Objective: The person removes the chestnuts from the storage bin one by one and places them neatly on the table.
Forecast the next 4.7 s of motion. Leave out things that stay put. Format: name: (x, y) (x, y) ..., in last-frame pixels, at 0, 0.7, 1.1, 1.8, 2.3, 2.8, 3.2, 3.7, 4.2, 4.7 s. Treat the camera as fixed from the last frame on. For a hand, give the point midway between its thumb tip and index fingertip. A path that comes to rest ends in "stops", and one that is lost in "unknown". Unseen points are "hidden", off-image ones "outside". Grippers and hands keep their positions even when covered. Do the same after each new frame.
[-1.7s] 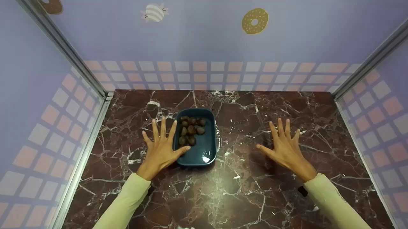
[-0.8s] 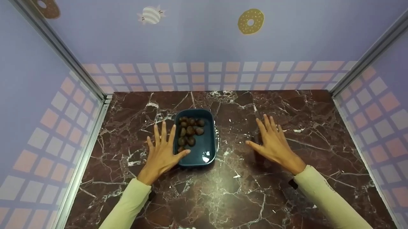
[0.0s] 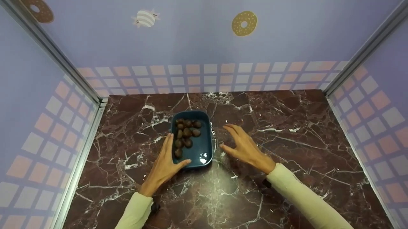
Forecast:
brown chestnut: (188, 143) (188, 143) (188, 143) (188, 143) (186, 142) (189, 140) (198, 134) (212, 131) (222, 133) (227, 136)
right hand: (219, 133) (204, 136) (197, 139) (188, 139) (187, 143) (189, 137) (195, 132) (210, 130) (220, 132) (225, 134)

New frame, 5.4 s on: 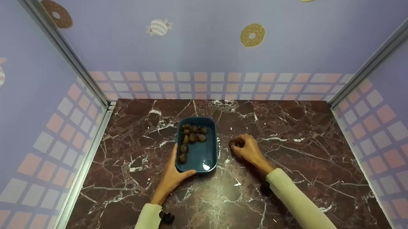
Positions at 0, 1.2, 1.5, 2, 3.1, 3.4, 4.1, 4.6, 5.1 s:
brown chestnut: (183, 158) (183, 158) (183, 158) (183, 158) (183, 161) (183, 160) (193, 155) (206, 149) (227, 143)
right hand: (231, 141) (205, 145) (198, 148) (189, 152) (181, 160) (182, 160) (190, 154) (204, 147) (225, 142)

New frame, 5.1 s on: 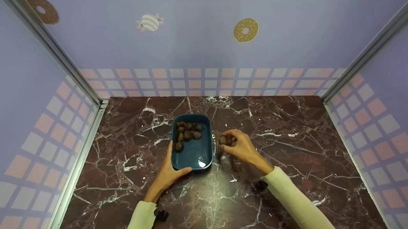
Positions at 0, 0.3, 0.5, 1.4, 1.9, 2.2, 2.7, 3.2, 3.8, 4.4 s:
brown chestnut: (222, 140) (232, 139) (237, 141) (241, 143) stops
right hand: (220, 138) (230, 138) (234, 139) (238, 141) (238, 140) (238, 140) (238, 137) (230, 138) (209, 138) (197, 133)

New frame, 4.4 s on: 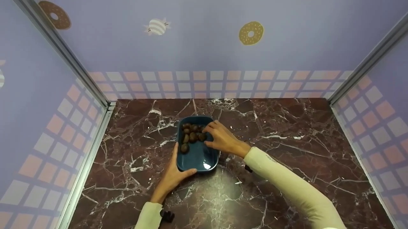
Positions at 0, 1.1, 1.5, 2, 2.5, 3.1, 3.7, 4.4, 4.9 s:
brown chestnut: (201, 137) (200, 141) (201, 143) (207, 143) (222, 144) (243, 143) (257, 144) stops
right hand: (202, 135) (201, 140) (199, 143) (204, 142) (217, 144) (239, 141) (253, 142) stops

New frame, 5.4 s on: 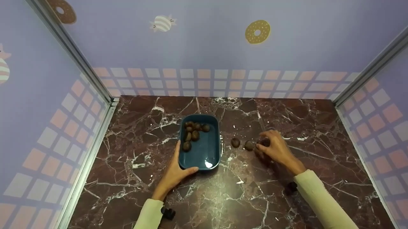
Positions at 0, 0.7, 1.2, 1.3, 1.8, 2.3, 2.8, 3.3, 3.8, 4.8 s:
brown chestnut: (195, 135) (195, 135) (195, 135) (195, 135) (195, 135) (195, 135) (195, 137) (196, 143) (201, 144) (233, 139)
right hand: (256, 138) (232, 133) (216, 132) (213, 132) (202, 133) (196, 135) (192, 136) (193, 142) (197, 143) (231, 138)

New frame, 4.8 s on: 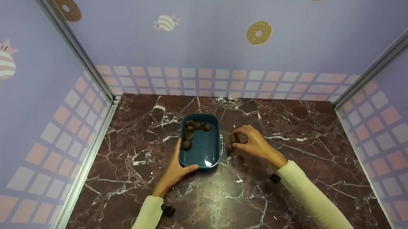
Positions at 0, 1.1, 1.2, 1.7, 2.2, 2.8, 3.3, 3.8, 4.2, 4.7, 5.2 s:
brown chestnut: (233, 138) (262, 139) (264, 140) (268, 143) (271, 146) stops
right hand: (231, 137) (260, 138) (261, 138) (267, 140) (268, 142) (269, 143) (269, 143) (268, 140) (256, 138) (239, 137) (227, 135)

